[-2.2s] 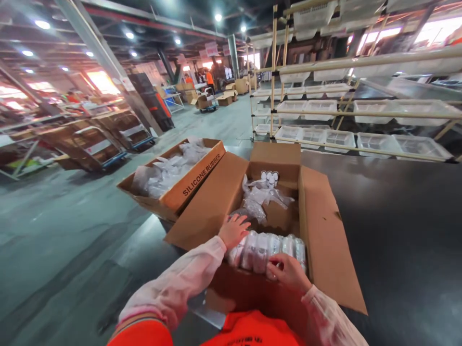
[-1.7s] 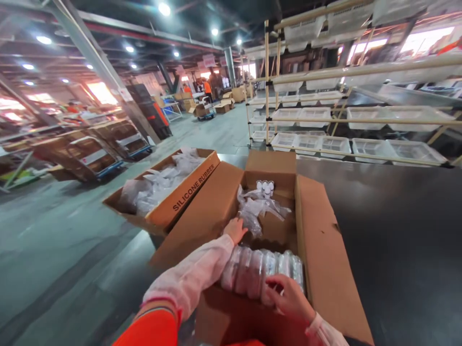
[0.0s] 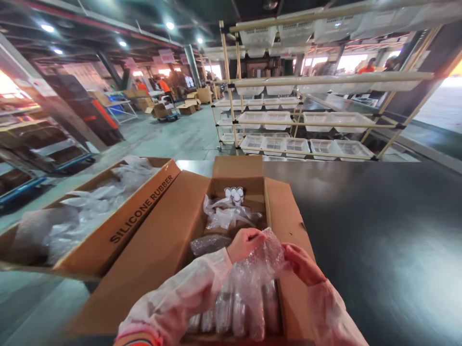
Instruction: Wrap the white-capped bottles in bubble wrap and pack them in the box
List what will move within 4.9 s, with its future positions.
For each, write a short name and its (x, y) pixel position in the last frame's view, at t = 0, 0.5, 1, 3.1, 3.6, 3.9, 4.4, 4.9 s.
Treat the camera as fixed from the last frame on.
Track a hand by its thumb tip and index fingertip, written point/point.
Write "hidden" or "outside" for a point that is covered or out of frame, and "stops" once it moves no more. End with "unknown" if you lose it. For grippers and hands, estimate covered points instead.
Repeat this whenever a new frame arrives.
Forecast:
bubble wrap pouch: (257, 267) hidden hidden (280, 326) outside (267, 317) (253, 344) outside
white-capped bottle: (235, 200) (250, 221) (280, 260) (270, 317) outside (267, 333) (253, 342) (236, 339)

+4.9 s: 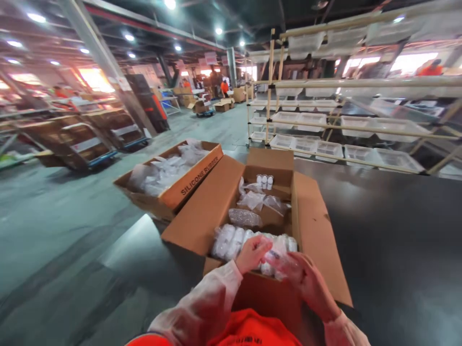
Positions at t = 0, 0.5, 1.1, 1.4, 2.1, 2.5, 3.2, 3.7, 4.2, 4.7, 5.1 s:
bubble wrap pouch: (278, 259) (217, 233) (220, 238) (222, 241) (219, 240) stops
white-capped bottle: (276, 259) (217, 233) (220, 238) (222, 241) (219, 240) stops
bubble wrap pouch: (245, 217) (245, 217) (245, 217) (245, 217) (256, 220) (276, 225) (300, 237) (305, 244) (324, 248) (320, 251) (322, 260)
white-capped bottle: (270, 182) (270, 182) (270, 182) (270, 182) (270, 182) (270, 182) (270, 182) (270, 182) (269, 181) (298, 216) (307, 254)
left hand: (272, 244)/(270, 248) (224, 221)/(224, 215) (217, 241)/(222, 230) (217, 246)/(222, 233) (250, 217)/(253, 218) (265, 227)/(279, 225) (291, 223)/(288, 226) (269, 190)/(269, 190) (272, 182)/(277, 182) (295, 220)/(295, 221) (303, 258)/(299, 258)
right hand: (286, 268)/(286, 255) (249, 283)/(245, 270) (261, 288)/(256, 283) (257, 281)/(251, 277) (275, 264)/(271, 264) (292, 230)/(290, 230) (316, 238)/(317, 241) (329, 260)/(325, 249) (312, 256)/(316, 263) (308, 260)/(311, 263) (306, 265)/(307, 269)

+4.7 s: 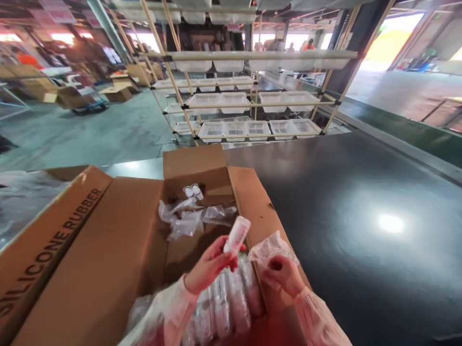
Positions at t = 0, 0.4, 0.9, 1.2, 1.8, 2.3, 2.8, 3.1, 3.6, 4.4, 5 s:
bubble wrap pouch: (273, 252) (277, 263) (286, 271) (287, 271) (281, 271) (303, 313) outside (276, 332) outside (251, 337) (239, 304)
white-capped bottle: (237, 236) (259, 271) (260, 279) (266, 282) (272, 271) (284, 290) (285, 333) (271, 310) (263, 329) (250, 329) (240, 298)
left hand: (233, 248)/(236, 242) (255, 284)/(253, 279) (253, 295)/(256, 276) (260, 296)/(264, 279) (257, 282)/(258, 274) (262, 299)/(257, 276) (270, 321)/(265, 287) (272, 312)/(264, 285) (279, 309)/(277, 302) (243, 324)/(237, 326) (225, 327)/(232, 288)
right hand: (263, 271)/(268, 272) (263, 280)/(266, 280) (280, 276)/(274, 271) (281, 281)/(274, 278) (283, 297)/(276, 291) (262, 322)/(256, 318) (273, 293)/(283, 307) (275, 288)/(266, 276) outside/(261, 271) outside/(255, 319) (257, 310)/(255, 286)

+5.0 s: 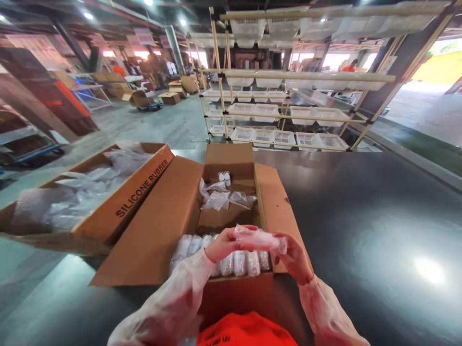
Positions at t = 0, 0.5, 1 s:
bubble wrap pouch: (260, 240) (252, 210) hidden
white-capped bottle: (260, 240) (252, 210) hidden
left hand: (250, 248)/(255, 233) (250, 199)/(245, 198) unknown
right hand: (271, 248)/(271, 238) (262, 221)/(264, 213) (270, 226)/(270, 226)

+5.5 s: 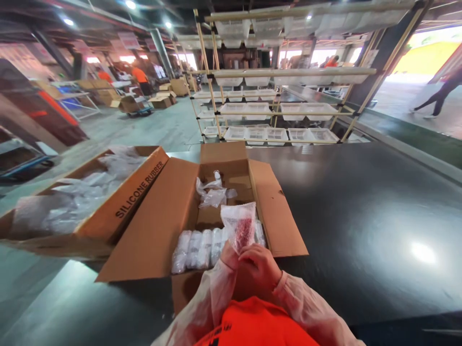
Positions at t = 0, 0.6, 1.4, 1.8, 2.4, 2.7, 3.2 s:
bubble wrap pouch: (239, 225) (259, 254) (259, 239) (260, 232) (242, 197) (239, 212) (244, 213)
white-capped bottle: (242, 234) (259, 256) (259, 239) (260, 232) (242, 197) (239, 212) (244, 213)
right hand: (243, 259)/(238, 263) (264, 270)/(255, 233) unknown

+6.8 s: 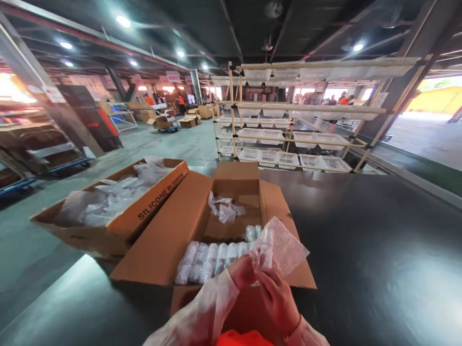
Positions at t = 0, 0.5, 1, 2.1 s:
bubble wrap pouch: (279, 248) (272, 253) (255, 292) (254, 254)
white-capped bottle: (260, 259) (256, 258) (248, 278) (248, 263)
right hand: (263, 282)/(252, 271) (254, 284)/(244, 277) (273, 306)/(268, 300) (266, 260)/(265, 258)

